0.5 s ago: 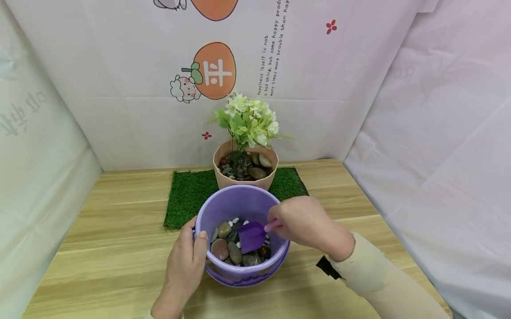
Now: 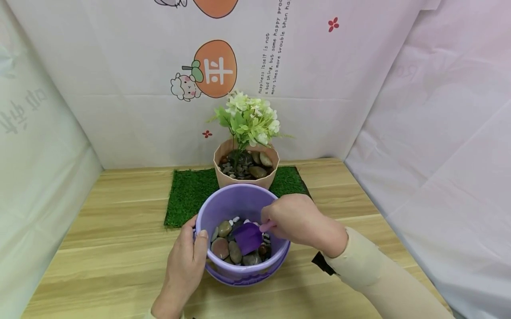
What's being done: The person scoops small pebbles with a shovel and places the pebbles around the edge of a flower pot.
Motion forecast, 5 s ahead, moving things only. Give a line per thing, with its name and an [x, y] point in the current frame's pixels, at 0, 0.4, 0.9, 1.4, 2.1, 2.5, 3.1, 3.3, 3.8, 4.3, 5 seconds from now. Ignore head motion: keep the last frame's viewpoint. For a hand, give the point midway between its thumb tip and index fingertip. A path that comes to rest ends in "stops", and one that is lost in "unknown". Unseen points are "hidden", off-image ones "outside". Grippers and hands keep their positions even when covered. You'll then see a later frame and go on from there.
small purple shovel with pink handle: [252, 237] [251, 236] [250, 243] [247, 246] [240, 246] [237, 241] [237, 233] [237, 231] [239, 224] [249, 201] [259, 170]
gray-brown oval pebble: [235, 253] [235, 253] [232, 254] [227, 257] [220, 257] [217, 250] [214, 240] [214, 237] [217, 230] [227, 203] [241, 168]
right hand: [272, 229] [271, 229] [272, 234] [269, 238] [259, 238] [258, 233] [260, 228] [259, 227] [262, 221] [273, 201] [281, 174]

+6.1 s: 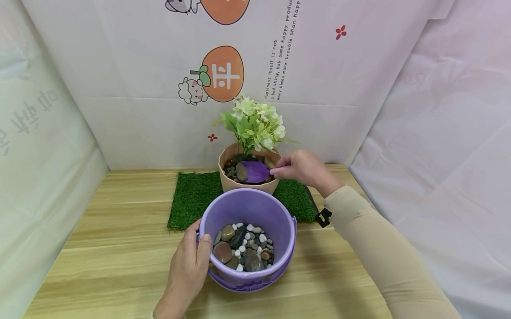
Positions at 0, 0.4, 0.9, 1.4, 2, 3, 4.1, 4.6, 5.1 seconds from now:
small purple shovel with pink handle: [259, 172] [257, 174] [255, 174] [259, 173] [262, 170] [257, 179] [246, 233] [244, 237] [244, 238]
right hand: [277, 174] [275, 175] [274, 175] [277, 174] [282, 171] [282, 182] [270, 228] stops

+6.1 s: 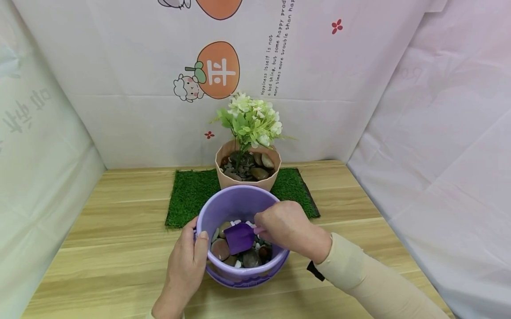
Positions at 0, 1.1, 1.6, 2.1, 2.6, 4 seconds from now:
right hand: [268, 232] [261, 226] [262, 232] [260, 236] [254, 239] [256, 234]

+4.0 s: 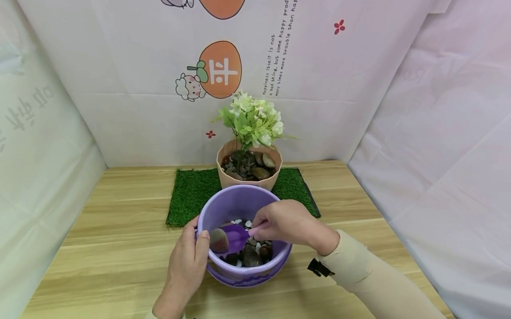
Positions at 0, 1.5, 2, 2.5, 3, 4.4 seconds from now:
small purple shovel with pink handle: [239, 237] [243, 225] [258, 202] [268, 185] [271, 175] [272, 167]
large reddish-brown pebble: [218, 240] [223, 224] [239, 200] [252, 182] [256, 173] [255, 169]
right hand: [257, 234] [266, 224] [282, 204] [291, 188] [295, 178] [295, 166]

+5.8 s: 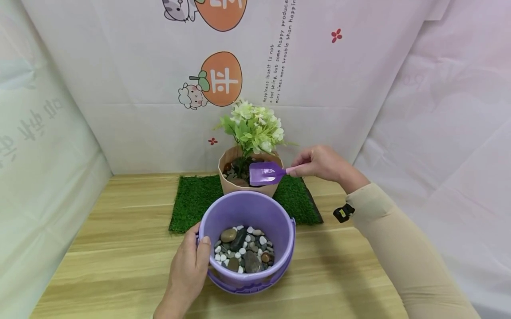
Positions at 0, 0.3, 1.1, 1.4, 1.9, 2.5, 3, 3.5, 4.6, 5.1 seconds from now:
small purple shovel with pink handle: [271, 174] [269, 176] [263, 204] [260, 215] [257, 227] [256, 238] [256, 242] [256, 243] [254, 243] [250, 244]
right hand: [296, 173] [298, 178] [290, 205] [285, 215] [279, 226] [278, 235] [278, 239] [277, 240] [278, 238] [272, 245]

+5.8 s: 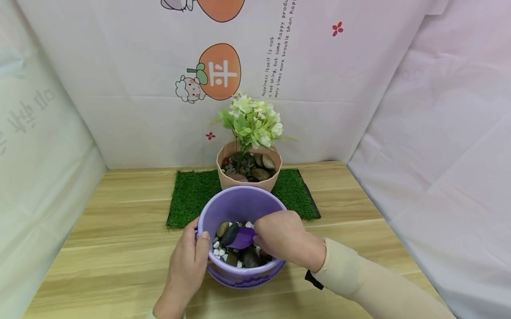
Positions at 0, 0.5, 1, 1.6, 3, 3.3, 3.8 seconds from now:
small purple shovel with pink handle: [245, 237] [245, 237] [243, 237] [243, 237] [242, 225] [244, 223] [248, 218]
dark elongated pebble: [229, 234] [229, 235] [227, 236] [228, 235] [226, 221] [226, 220] [231, 212]
tan oval pebble: [222, 229] [221, 229] [221, 230] [221, 229] [218, 217] stops
right hand: [266, 240] [265, 240] [264, 240] [263, 239] [259, 226] [261, 225] [266, 221]

